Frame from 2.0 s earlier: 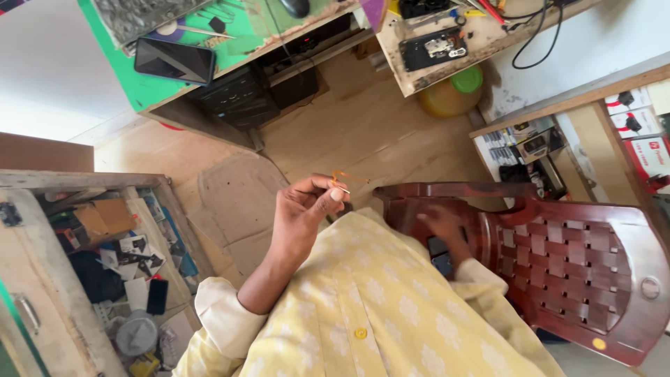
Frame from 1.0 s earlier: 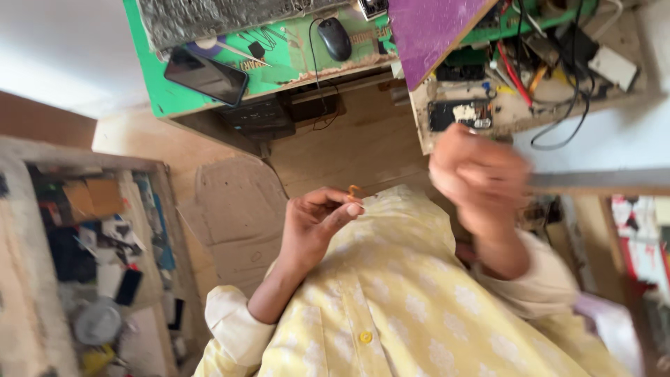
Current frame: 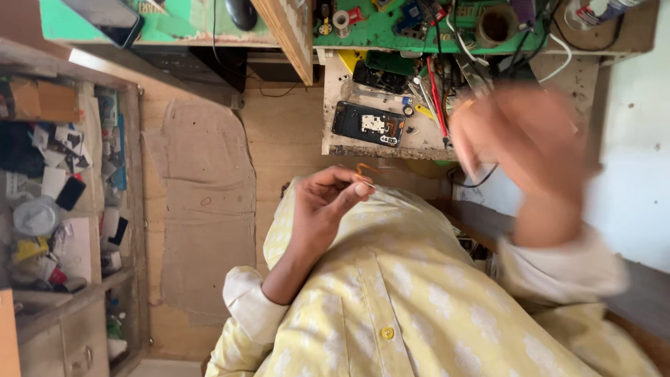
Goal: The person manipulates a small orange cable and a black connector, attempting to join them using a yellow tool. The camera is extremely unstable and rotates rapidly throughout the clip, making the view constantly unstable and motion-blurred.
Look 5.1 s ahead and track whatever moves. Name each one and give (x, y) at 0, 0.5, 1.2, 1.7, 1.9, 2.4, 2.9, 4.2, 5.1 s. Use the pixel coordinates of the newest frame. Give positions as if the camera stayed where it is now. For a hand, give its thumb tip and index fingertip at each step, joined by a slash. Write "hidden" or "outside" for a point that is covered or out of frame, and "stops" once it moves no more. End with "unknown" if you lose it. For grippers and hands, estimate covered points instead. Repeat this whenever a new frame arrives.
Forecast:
small orange flex cable: (363, 171) (338, 169) (343, 149) (350, 129) (347, 131) (359, 144) (356, 129) (388, 166) (380, 174)
yellow plastic pry tool: (424, 111) (424, 111) (427, 106) (363, 137) (357, 138) (366, 153) (386, 152) hidden hidden
left hand: (362, 188)/(365, 182) (338, 183)/(341, 180) (344, 160)/(348, 158) (351, 143)/(355, 136) (348, 146)/(349, 139) (361, 155)/(362, 151) (359, 143)/(361, 140) (390, 180)/(391, 175) (381, 186)/(382, 184)
right hand: (476, 121)/(470, 119) (415, 104)/(417, 99) (430, 98)/(432, 90) (367, 150)/(377, 144) (362, 148)/(365, 144) (365, 155)/(374, 154) (387, 146)/(394, 139) (469, 124)/(468, 115) (460, 100)/(464, 94)

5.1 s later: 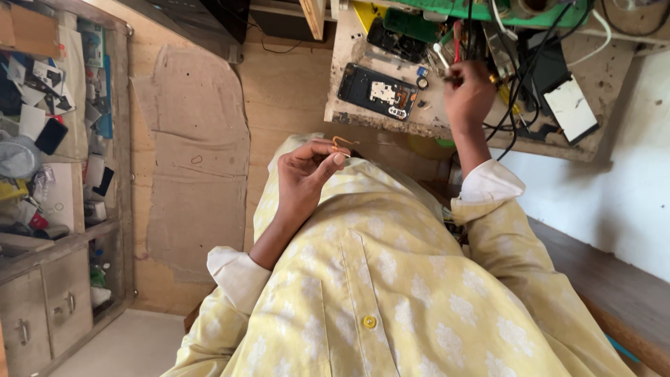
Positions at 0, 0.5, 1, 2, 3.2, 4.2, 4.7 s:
small orange flex cable: (339, 142) (341, 138) (348, 135) (340, 120) (138, 7) outside outside
yellow plastic pry tool: hidden hidden hidden hidden (263, 28) outside outside
left hand: (339, 156)/(342, 154) (343, 154)/(345, 150) (348, 150)/(351, 145) (341, 131)/(343, 128) (144, 33)/(154, 23) outside outside
right hand: (446, 69)/(450, 62) (435, 52)/(436, 45) (436, 41)/(436, 30) (468, 66)/(475, 59) (226, 42)/(229, 32) outside outside

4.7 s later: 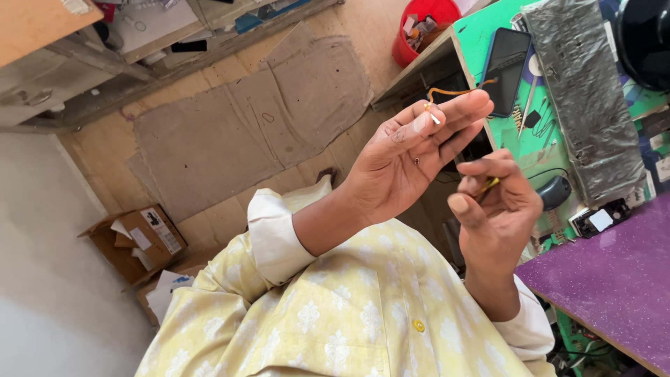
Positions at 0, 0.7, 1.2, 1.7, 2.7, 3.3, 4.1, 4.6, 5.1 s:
small orange flex cable: (442, 92) (396, 123) (373, 127) (359, 117) (352, 101) (328, 85) (238, 1) outside outside
yellow plastic pry tool: (489, 185) (428, 183) (419, 195) (420, 187) hidden hidden hidden hidden hidden
left hand: (421, 119)/(430, 136) (390, 148)/(402, 158) (363, 155)/(376, 162) (352, 144)/(361, 154) (352, 122)/(360, 136) (329, 109)/(337, 118) (239, 17)/(246, 15) outside outside
right hand: (445, 196)/(466, 167) (391, 174)/(399, 166) (382, 180)/(387, 174) (380, 177)/(384, 166) (358, 159)/(358, 153) (335, 147)/(333, 135) (261, 71)/(252, 56) outside outside

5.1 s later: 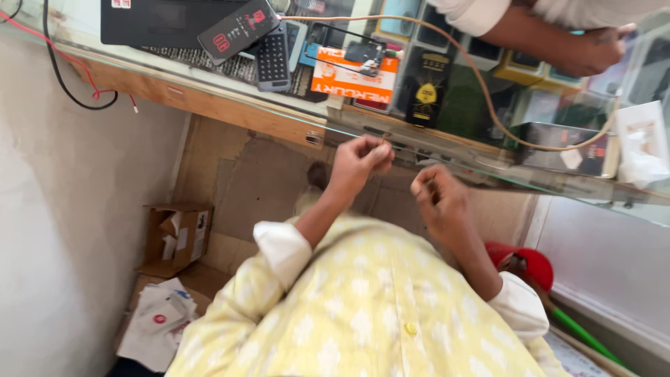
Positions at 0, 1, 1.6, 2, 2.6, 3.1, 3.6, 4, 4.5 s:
yellow plastic pry tool: hidden (428, 80) (442, 69) (454, 60) (425, 144) (434, 155) (438, 112) (445, 48) (450, 50)
small black connector piece: hidden hidden hidden hidden hidden (410, 164) (438, 53) (423, 37) (433, 40)
left hand: (385, 147)/(388, 149) (353, 91)/(352, 95) (404, 51)/(410, 57) (412, 38)/(417, 48) (391, 20)/(402, 32) (377, 31)/(389, 37) (393, 42)/(404, 43) (401, 42)/(413, 41) (407, 48)/(416, 42)
right hand: (416, 184)/(419, 185) (399, 94)/(402, 99) (414, 51)/(419, 42) (429, 52)/(426, 56) (413, 140)/(413, 133) (417, 160)/(418, 159) (437, 57)/(440, 49) (414, 43)/(426, 34) (425, 49)/(436, 39)

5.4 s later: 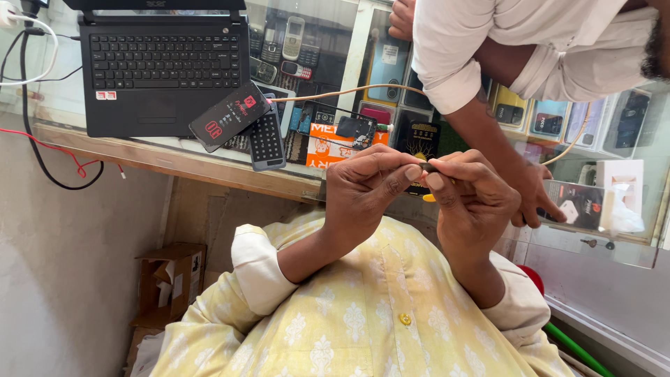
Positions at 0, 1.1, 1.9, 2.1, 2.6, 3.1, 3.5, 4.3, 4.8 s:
yellow plastic pry tool: (429, 198) (440, 219) (439, 215) (432, 201) (433, 182) (430, 176) (431, 166) (433, 162) (444, 146)
small black connector piece: (428, 168) (442, 188) (443, 190) (437, 173) (436, 152) (437, 141) (439, 129) (447, 130) (458, 119)
left hand: (412, 172)/(419, 163) (430, 194)/(433, 183) (436, 194)/(435, 179) (431, 176)/(431, 163) (427, 155)/(428, 145) (424, 144)/(426, 134) (421, 129)/(428, 121) (436, 128)/(434, 119) (447, 114)/(446, 105)
right hand: (432, 177)/(438, 166) (445, 197)/(451, 186) (445, 196)/(453, 183) (439, 178)/(448, 168) (440, 159)/(448, 148) (441, 152)/(447, 140) (442, 139)/(452, 129) (447, 134)/(463, 128) (461, 122)/(474, 116)

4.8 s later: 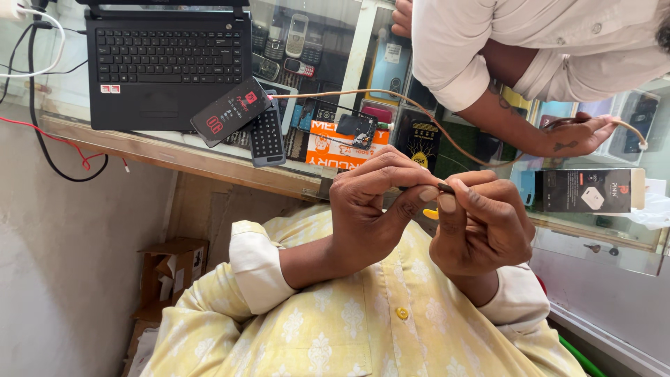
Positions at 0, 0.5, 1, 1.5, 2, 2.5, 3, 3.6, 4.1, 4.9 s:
yellow plastic pry tool: (431, 214) (432, 183) (432, 190) (431, 211) (430, 221) (432, 224) (433, 219) (434, 225) (431, 225) (438, 209)
small black connector piece: (445, 188) (443, 158) (444, 160) (444, 183) (445, 203) (443, 204) (440, 193) stops
left hand: (433, 189)/(432, 181) (435, 162)/(434, 152) (429, 165)/(432, 155) (428, 185)/(431, 178) (434, 208)/(434, 196) (434, 208)/(434, 196) (432, 195)/(434, 183) (429, 193)/(434, 184) (427, 205)/(431, 196) (431, 198)/(435, 184)
right hand: (448, 191)/(460, 188) (445, 160)/(456, 153) (445, 168)/(459, 163) (444, 189)/(458, 183) (443, 206)/(457, 198) (441, 210)/(454, 197) (439, 199)/(452, 187) (451, 199)/(461, 191) (451, 205)/(460, 194) (447, 200)/(460, 189)

